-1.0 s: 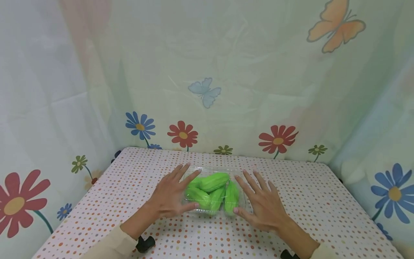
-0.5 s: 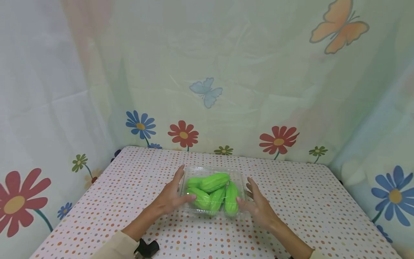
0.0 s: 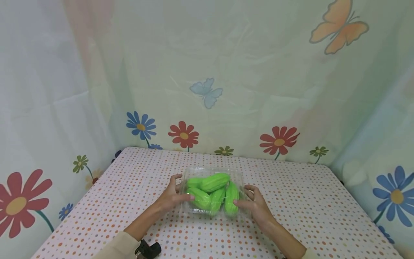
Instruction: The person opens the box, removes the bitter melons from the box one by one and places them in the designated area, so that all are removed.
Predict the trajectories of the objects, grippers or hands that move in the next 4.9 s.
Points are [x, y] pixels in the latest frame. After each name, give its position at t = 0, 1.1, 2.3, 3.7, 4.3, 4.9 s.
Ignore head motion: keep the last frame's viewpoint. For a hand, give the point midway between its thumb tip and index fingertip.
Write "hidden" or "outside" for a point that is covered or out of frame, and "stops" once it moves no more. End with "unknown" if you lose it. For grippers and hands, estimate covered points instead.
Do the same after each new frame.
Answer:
left hand: [196, 184] [196, 197] [192, 206] [189, 176] [195, 170] [197, 174]
right hand: [249, 191] [249, 199] [253, 212] [259, 182] [253, 169] [256, 153]

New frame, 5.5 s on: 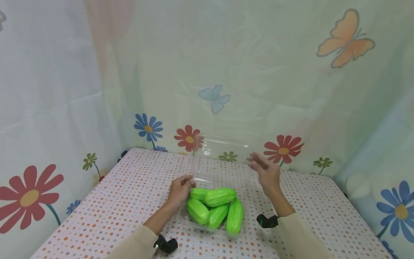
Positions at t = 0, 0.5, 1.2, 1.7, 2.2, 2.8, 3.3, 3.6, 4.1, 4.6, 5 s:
green bitter melon: [220, 197] [220, 197] [220, 197] [220, 197] [220, 197] [220, 197] [220, 197] [220, 197] [217, 204] stops
right hand: [261, 157] [256, 162] [253, 172] [252, 173] [258, 172] [253, 172] [241, 181] [236, 190] [226, 195] [225, 198] [226, 198]

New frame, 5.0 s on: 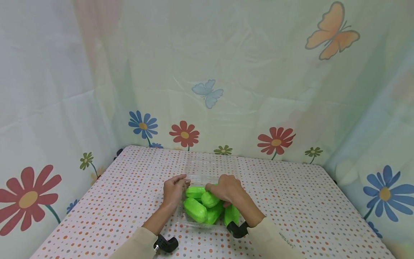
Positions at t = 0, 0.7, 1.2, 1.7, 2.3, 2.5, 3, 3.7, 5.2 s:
green bitter melon: [214, 196] [221, 195] [222, 194] [221, 191] [224, 185] [228, 182] [238, 177] [249, 177] [256, 187]
right hand: [222, 191] [225, 192] [224, 186] [224, 182] [229, 175] [232, 172] [245, 166] [255, 166] [264, 177]

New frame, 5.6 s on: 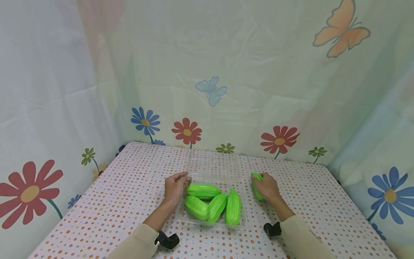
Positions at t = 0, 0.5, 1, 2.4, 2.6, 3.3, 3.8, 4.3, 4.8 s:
right hand: [266, 177] [267, 175] [266, 172] [241, 168] [237, 171] [219, 178] [205, 188] [198, 200] [196, 203]

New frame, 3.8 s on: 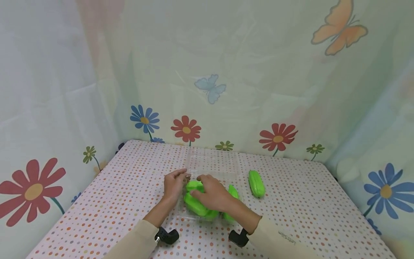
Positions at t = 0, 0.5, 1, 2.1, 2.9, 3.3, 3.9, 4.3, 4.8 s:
green bitter melon: [195, 204] [195, 203] [194, 203] [194, 202] [197, 192] [199, 191] [211, 185] [217, 180] [225, 175]
right hand: [203, 185] [197, 197] [195, 200] [196, 199] [199, 188] [203, 186] [214, 180] [219, 177] [229, 171]

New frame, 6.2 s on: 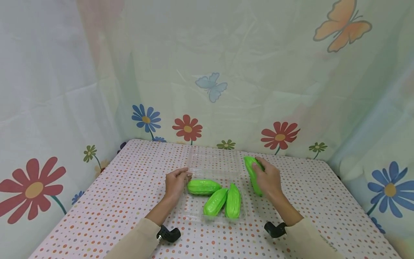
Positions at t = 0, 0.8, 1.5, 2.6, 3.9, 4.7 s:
green bitter melon: [254, 170] [263, 172] [270, 176] [270, 181] [265, 182] [265, 182]
right hand: [265, 159] [277, 161] [284, 165] [283, 170] [281, 173] [281, 169]

